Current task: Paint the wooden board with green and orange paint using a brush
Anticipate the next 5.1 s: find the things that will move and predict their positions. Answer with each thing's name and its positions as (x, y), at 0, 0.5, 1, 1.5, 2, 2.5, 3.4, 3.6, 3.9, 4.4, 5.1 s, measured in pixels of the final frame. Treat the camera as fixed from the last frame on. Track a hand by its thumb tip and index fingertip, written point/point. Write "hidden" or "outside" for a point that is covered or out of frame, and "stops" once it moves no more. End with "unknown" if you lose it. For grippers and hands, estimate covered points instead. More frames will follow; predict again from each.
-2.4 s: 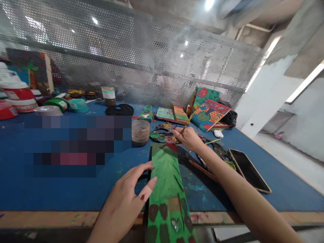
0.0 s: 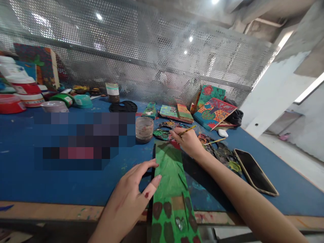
yellow-handled paintbrush: (181, 134) (187, 128) (184, 131) (185, 130) (186, 128) (186, 128) (189, 127) stops
right hand: (169, 130)/(179, 140) (175, 125)/(179, 137) (172, 128)/(179, 138) (174, 127)/(180, 137) (174, 126)/(179, 137) (173, 127)/(179, 138) (175, 125)/(181, 136) (175, 126)/(183, 137) (176, 127)/(185, 137) stops

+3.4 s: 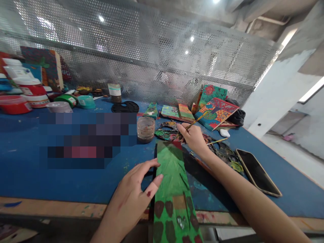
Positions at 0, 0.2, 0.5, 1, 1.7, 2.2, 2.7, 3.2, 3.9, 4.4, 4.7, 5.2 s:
right hand: (177, 124)/(182, 136) (177, 126)/(184, 137) (178, 127)/(186, 137) (180, 126)/(187, 137) (180, 125)/(187, 136) (180, 125)/(187, 135) (180, 125)/(189, 135) (180, 126)/(188, 136) (177, 128)/(185, 139) (177, 127)/(185, 137) (179, 126)/(187, 137) (179, 127)/(189, 136)

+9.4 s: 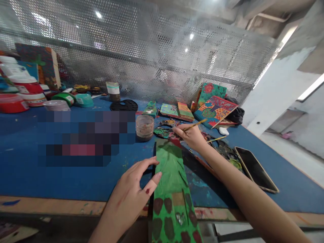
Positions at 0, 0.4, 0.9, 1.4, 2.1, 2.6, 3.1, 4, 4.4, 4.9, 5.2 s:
yellow-handled paintbrush: (186, 130) (186, 124) (186, 124) (185, 123) (177, 113) (148, 107) (143, 112) (142, 112) (143, 108) (148, 116) (156, 121)
clear plastic cup of murky water: (144, 128) (144, 128) (144, 128) (144, 128) (144, 128) (144, 128) (144, 128) (144, 128) (144, 128) (146, 121) (147, 124)
left hand: (158, 172)/(160, 163) (158, 172)/(159, 164) (158, 172)/(160, 165) (158, 172)/(160, 164) (156, 174)/(161, 164) (156, 177)/(161, 167) (157, 177)/(160, 168) (157, 179)/(160, 169) (152, 174)/(153, 157) (148, 117)/(140, 108) (148, 122)/(144, 116)
right hand: (173, 127)/(181, 137) (176, 125)/(185, 138) (176, 125)/(186, 138) (175, 125)/(187, 137) (171, 110)/(173, 113) (140, 105)/(150, 111) (136, 109)/(146, 115) (133, 109)/(143, 115) (133, 96)/(146, 106) (141, 111)/(152, 122) (150, 119)/(152, 126)

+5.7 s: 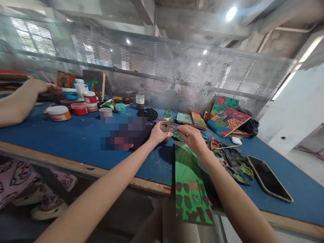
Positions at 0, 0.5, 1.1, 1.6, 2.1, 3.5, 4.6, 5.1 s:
right hand: (177, 132)/(173, 132) (175, 134)/(171, 135) (178, 128)/(181, 128) (178, 129)/(180, 131) (178, 130)/(179, 133) (180, 131)/(180, 132) (176, 135)/(175, 141) (180, 130)/(181, 134)

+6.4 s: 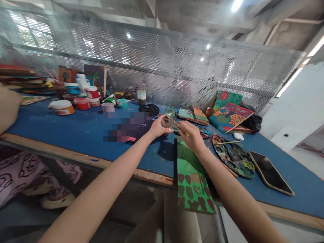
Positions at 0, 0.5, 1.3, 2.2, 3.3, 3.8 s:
right hand: (178, 128)/(176, 133) (177, 128)/(175, 131) (177, 129)/(175, 131) (178, 129)/(177, 131) (178, 128)/(178, 131) (183, 125)/(183, 127)

